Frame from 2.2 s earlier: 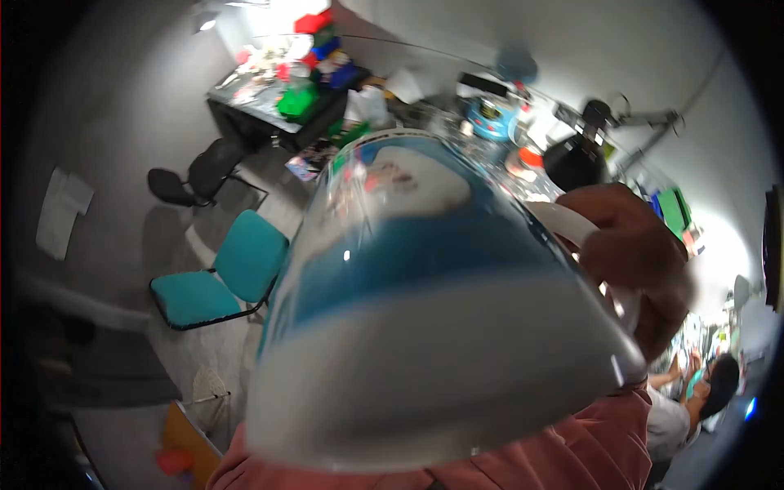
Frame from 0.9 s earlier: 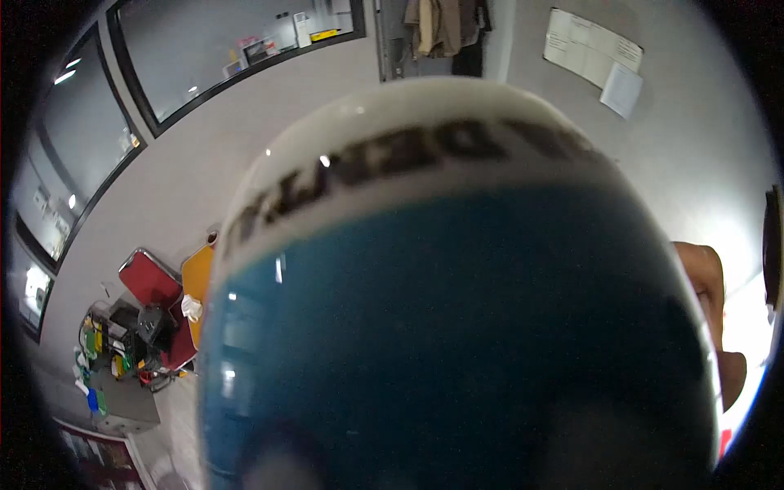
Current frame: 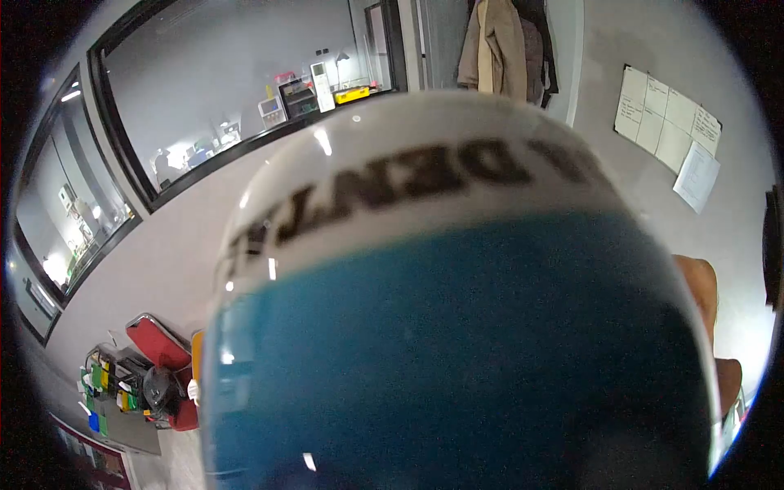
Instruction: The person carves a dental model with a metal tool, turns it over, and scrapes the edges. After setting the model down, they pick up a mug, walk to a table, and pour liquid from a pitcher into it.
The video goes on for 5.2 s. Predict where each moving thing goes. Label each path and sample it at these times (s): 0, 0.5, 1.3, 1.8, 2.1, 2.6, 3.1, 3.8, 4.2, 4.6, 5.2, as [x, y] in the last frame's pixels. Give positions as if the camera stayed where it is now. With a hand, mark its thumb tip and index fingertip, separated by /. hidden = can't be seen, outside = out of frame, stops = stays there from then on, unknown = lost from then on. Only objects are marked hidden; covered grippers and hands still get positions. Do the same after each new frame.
white and teal ceramic mug: [459, 312] [529, 185] [391, 182] [395, 197] [402, 201] [385, 193] [393, 246] [426, 180] [449, 148] [449, 142] [418, 228]
dark gray door: [478, 61] [478, 61] [478, 61] [463, 124] [467, 127] [536, 169] [563, 198] [560, 181] stops
left hand: [381, 327]/[384, 321] [412, 288]/[416, 284] [413, 188]/[377, 174] [415, 195]/[382, 195] [419, 200]/[384, 199] [405, 196]/[367, 188] [412, 248]/[378, 242] [440, 185]/[413, 171] [459, 155]/[441, 142] [461, 147]/[441, 137] [431, 219]/[403, 229]
right hand: [534, 314]/[541, 240] [566, 162]/[549, 148] [462, 123]/[473, 115] [452, 117]/[459, 114] [460, 121]/[458, 124] [529, 177]/[524, 177] [558, 267]/[552, 269] [508, 304]/[506, 303] [521, 281]/[521, 282] [495, 217]/[491, 223] [438, 249]/[437, 257]

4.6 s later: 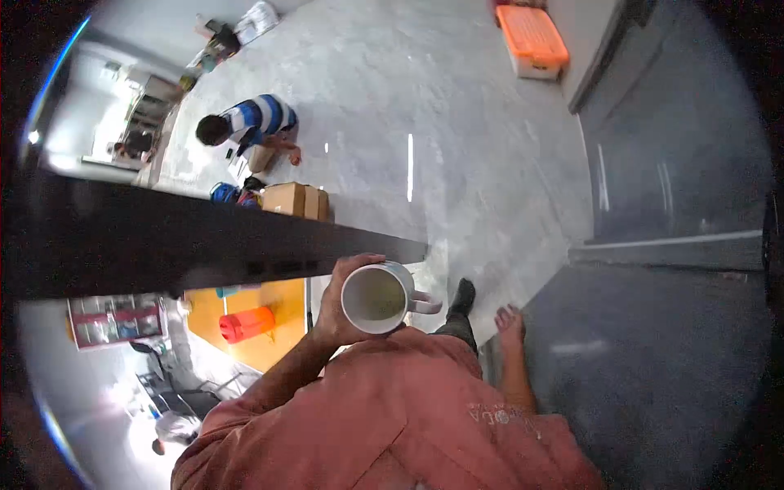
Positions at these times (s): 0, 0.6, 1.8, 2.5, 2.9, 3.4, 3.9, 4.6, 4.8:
white and teal ceramic mug: [376, 296] [241, 406] [254, 441] [250, 443] [250, 444] [243, 440] [234, 441] [227, 439] [225, 438]
red-orange plastic pitcher with lid: [247, 325] [247, 325] [219, 321] [199, 329] [198, 332] [169, 345] [163, 357] [153, 360] [155, 375]
left hand: [396, 328]/[369, 262] [257, 406]/[231, 398] [258, 429]/[248, 442] [253, 432]/[244, 445] [254, 433]/[244, 446] [248, 430]/[237, 442] [241, 432]/[227, 442] [233, 432]/[219, 440] [232, 431]/[219, 439]
right hand: [511, 308]/[504, 303] [340, 350]/[345, 345] [207, 312]/[220, 308] [180, 317]/[192, 314] [182, 319]/[195, 317] [148, 333]/[159, 328] [137, 342]/[148, 338] [117, 344]/[129, 342] [121, 361]/[132, 359]

